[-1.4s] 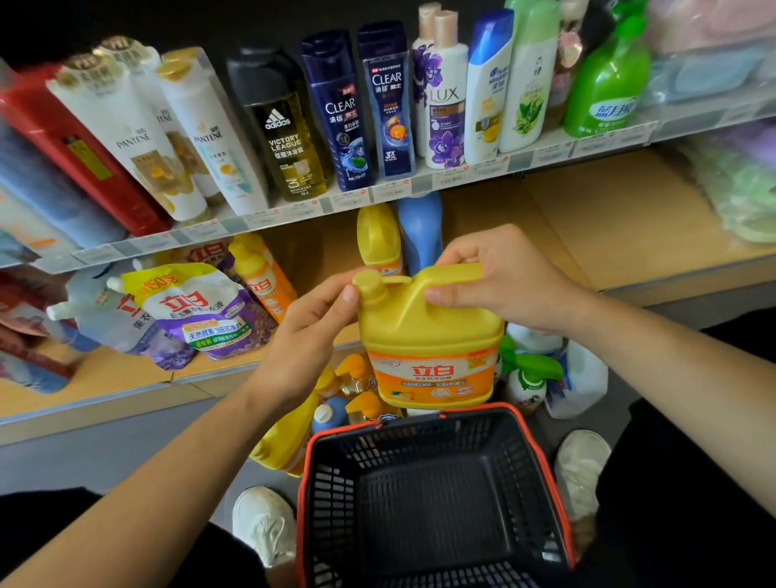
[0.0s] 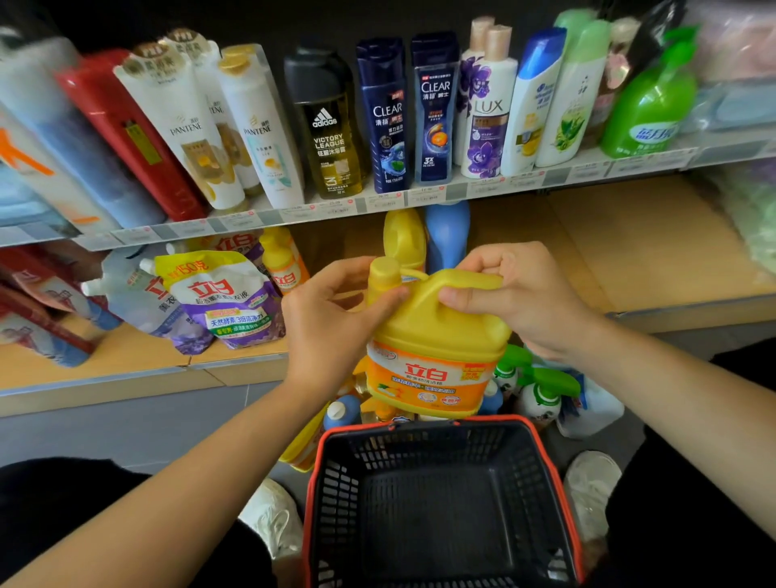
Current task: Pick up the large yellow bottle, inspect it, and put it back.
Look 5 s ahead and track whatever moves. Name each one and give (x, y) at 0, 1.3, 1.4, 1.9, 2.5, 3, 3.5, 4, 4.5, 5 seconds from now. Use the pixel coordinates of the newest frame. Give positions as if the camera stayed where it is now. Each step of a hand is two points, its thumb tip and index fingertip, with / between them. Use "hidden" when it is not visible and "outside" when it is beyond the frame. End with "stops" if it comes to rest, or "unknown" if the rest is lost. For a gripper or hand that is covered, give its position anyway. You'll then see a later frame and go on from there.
large yellow detergent jug: (434, 342) (439, 274) (436, 275) (421, 274) (420, 278) (397, 311) (424, 326) (438, 327) (426, 326) (436, 321)
left hand: (401, 285)/(382, 256) (399, 330)/(374, 294) (397, 330)/(364, 289) (355, 267)/(356, 270) (367, 280)/(356, 259) (399, 326)/(370, 250) (432, 342)/(422, 263) (425, 340)/(439, 300) (393, 292)/(391, 275) (376, 301)/(372, 252)
right hand: (442, 296)/(450, 287) (529, 217)/(509, 217) (525, 225)/(506, 219) (513, 240)/(500, 255) (507, 268)/(493, 272) (463, 307)/(466, 248) (434, 374)/(431, 286) (431, 365)/(438, 283) (433, 359)/(444, 281) (438, 334)/(448, 284)

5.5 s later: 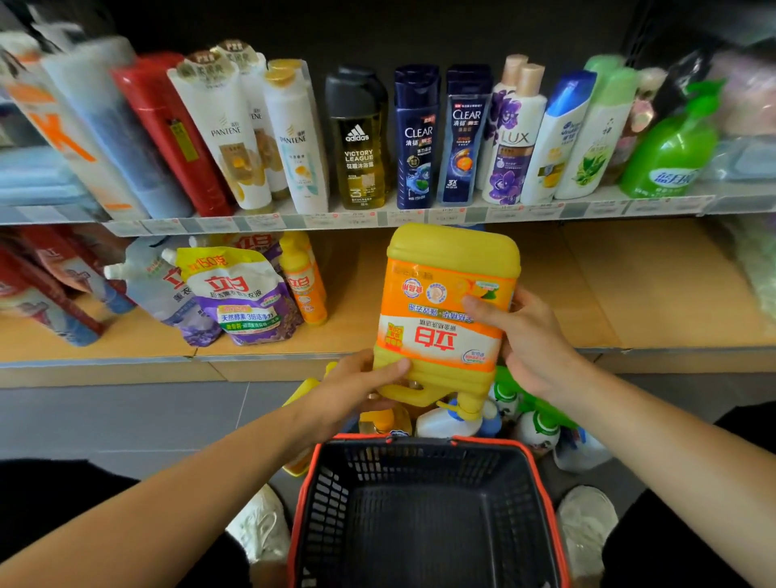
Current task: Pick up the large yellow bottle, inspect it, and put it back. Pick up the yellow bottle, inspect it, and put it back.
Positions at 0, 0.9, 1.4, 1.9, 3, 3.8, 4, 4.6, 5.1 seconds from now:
large yellow detergent jug: (444, 315) (383, 309) (377, 298) (372, 289) (357, 264) (362, 254) stops
slim yellow bottle with orange label: (303, 279) (303, 279) (303, 279) (295, 275) (302, 295) (420, 329) (440, 323) (481, 291) (481, 304)
left hand: (409, 368)/(410, 360) (379, 324)/(356, 288) (328, 280)/(317, 254) (306, 281)/(279, 248) (313, 282)/(293, 256) (393, 259)/(396, 237) (421, 246)/(426, 228) (445, 205)/(459, 195) (434, 205)/(441, 200)
right hand: (464, 307)/(464, 284) (390, 340)/(391, 264) (374, 319)/(393, 287) (367, 313)/(394, 306) (352, 326)/(356, 283) (395, 341)/(404, 302) (407, 333)/(418, 298) (469, 299)/(455, 274) (467, 306)/(453, 282)

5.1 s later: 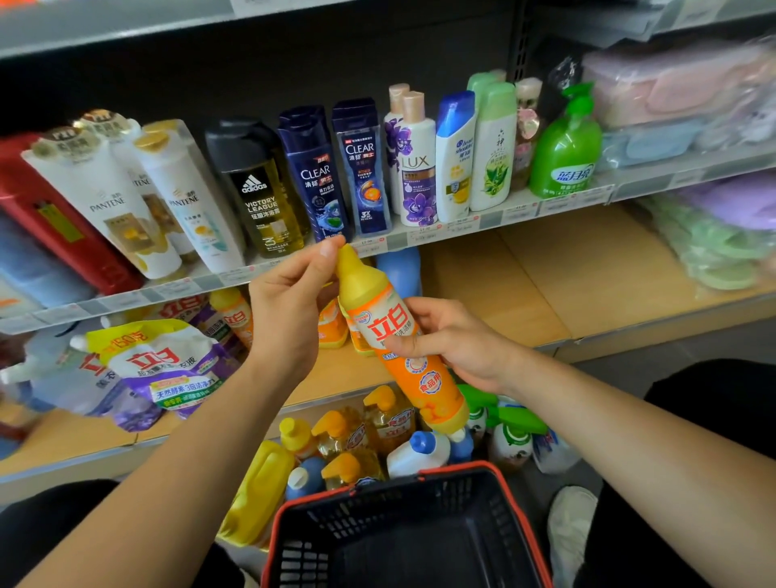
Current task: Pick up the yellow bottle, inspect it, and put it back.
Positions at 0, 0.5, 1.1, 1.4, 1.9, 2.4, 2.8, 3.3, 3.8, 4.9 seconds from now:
slim yellow bottle with orange label: (400, 342) (401, 317) (403, 292) (368, 337) (369, 357) (365, 364) (323, 351) (238, 360) (221, 371) (274, 331)
slim yellow bottle with orange label: (234, 315) (234, 315) (234, 315) (234, 315) (234, 315) (234, 315) (234, 315) (234, 315) (234, 315) (263, 318)
left hand: (331, 248)/(343, 240) (352, 299)/(365, 286) (383, 353)/(373, 328) (376, 343)/(358, 307) (367, 324)/(375, 308) (336, 343)/(340, 310) (340, 433)/(340, 403) (220, 367)/(236, 357) (248, 336)/(245, 331) (276, 336)/(249, 321)
right hand: (390, 345)/(377, 319) (393, 324)/(389, 293) (420, 269)/(419, 293) (388, 350)/(384, 298) (372, 394)/(370, 352) (364, 367)/(362, 319) (351, 320)/(377, 261) (321, 333)/(340, 329) (274, 392)/(266, 352) (295, 358)/(316, 342)

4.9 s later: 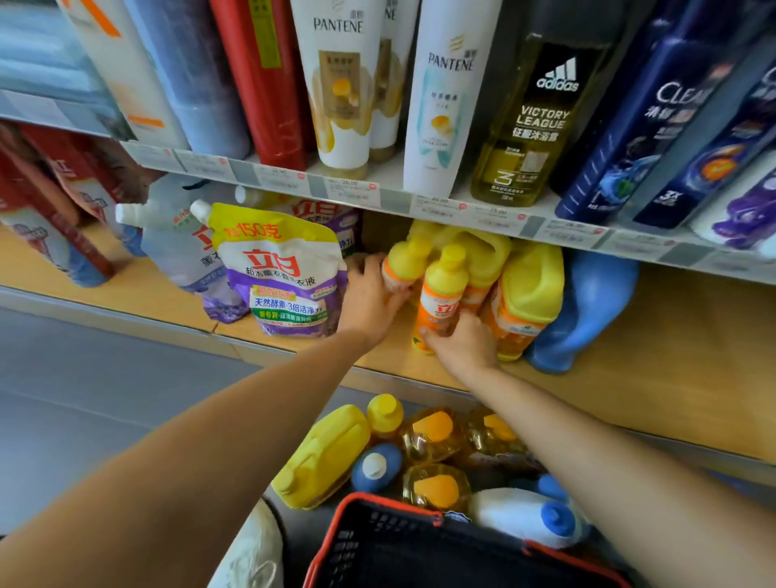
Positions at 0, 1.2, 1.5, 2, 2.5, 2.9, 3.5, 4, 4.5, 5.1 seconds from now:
slim yellow bottle with orange label: (440, 298) (502, 336) stops
slim yellow bottle with orange label: (404, 264) (534, 463) (528, 474) (526, 481) (534, 450) (509, 418) (589, 423) (669, 587) outside (553, 455)
left hand: (407, 291)/(382, 259) (530, 385)/(531, 327) (531, 358)/(533, 328) (515, 343)/(527, 314) (481, 322)/(492, 287) (447, 304)/(418, 295) (468, 372)/(459, 353) (617, 470)/(611, 406) (610, 499)/(573, 451) (476, 494)/(468, 440)
right hand: (420, 327)/(446, 317) (486, 534)/(504, 467) (486, 541)/(495, 470) (500, 539)/(497, 472) (506, 516)/(551, 452) (539, 544)/(559, 425) (662, 522)/(688, 412) (574, 524)/(588, 428) (552, 545)/(544, 467) (629, 388)/(633, 330)

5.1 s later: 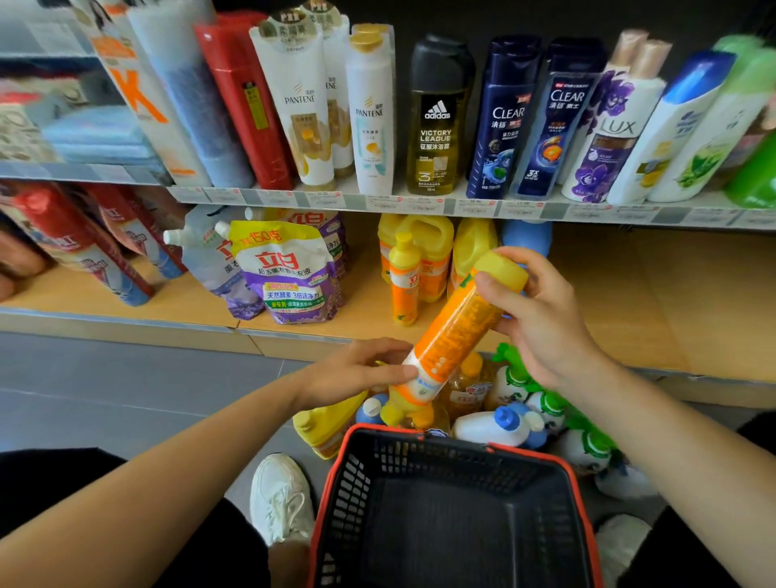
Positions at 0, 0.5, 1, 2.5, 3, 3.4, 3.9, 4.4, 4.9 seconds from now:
large yellow detergent jug: (423, 252) (423, 252) (423, 252) (423, 252) (423, 252) (406, 247) (405, 243) stops
slim yellow bottle with orange label: (404, 279) (404, 279) (404, 279) (384, 266) (364, 254) (362, 236) stops
slim yellow bottle with orange label: (453, 333) (399, 298) (353, 284) (348, 271) (335, 268) (342, 263) (343, 257) (349, 257) (351, 250)
large yellow detergent jug: (473, 249) (473, 249) (473, 249) (473, 249) (473, 249) (473, 249) (473, 249) (466, 263) (468, 269)
left hand: (416, 369)/(419, 353) (359, 317)/(351, 299) (359, 288)/(346, 273) (374, 323)/(356, 294) (360, 314)/(335, 296) (365, 309)/(346, 292) (367, 296)/(348, 287) (367, 301)/(356, 295) (413, 305)/(400, 286)
right hand: (477, 279)/(489, 253) (467, 281)/(464, 274) (412, 335)/(411, 317) (387, 295)/(396, 270) (367, 279)/(374, 274) (396, 285)/(403, 271) (400, 298)/(405, 266) (452, 309)/(478, 311) (453, 285)/(490, 270)

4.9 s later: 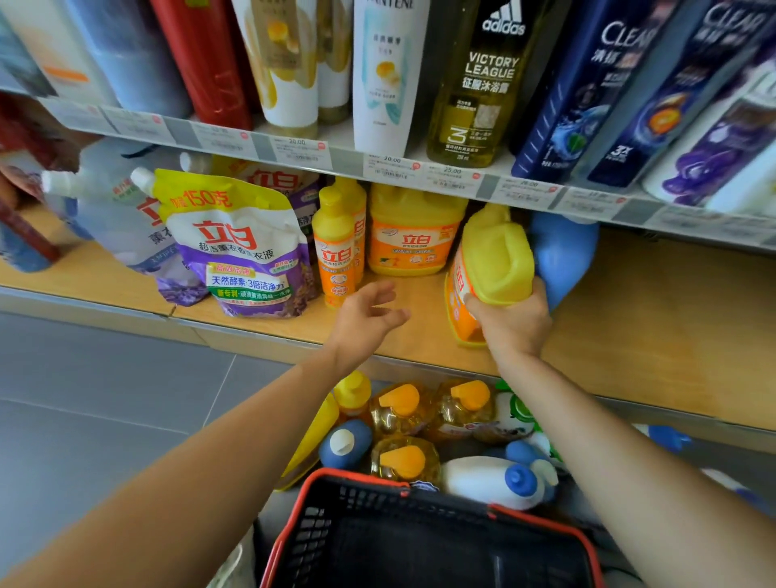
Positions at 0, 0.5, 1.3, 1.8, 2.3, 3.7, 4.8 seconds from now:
large yellow detergent jug: (489, 274) (455, 285) (418, 246) stops
slim yellow bottle with orange label: (352, 393) (352, 393) (352, 393) (351, 381) (344, 311) (323, 286) (334, 280)
amber pump bottle with orange top: (401, 410) (401, 410) (401, 410) (399, 410) (403, 422) (398, 416) (508, 309)
left hand: (409, 313)/(393, 285) (426, 306)/(395, 287) (386, 326)/(388, 305) (354, 364)/(360, 342) (321, 223)/(313, 228) (334, 316)/(317, 278) (493, 353)/(459, 301)
right hand: (464, 293)/(511, 277) (471, 317)/(485, 300) (421, 300)/(439, 297) (395, 410)/(388, 384) (331, 378)/(353, 306) (394, 413)/(385, 382) (515, 275)/(521, 250)

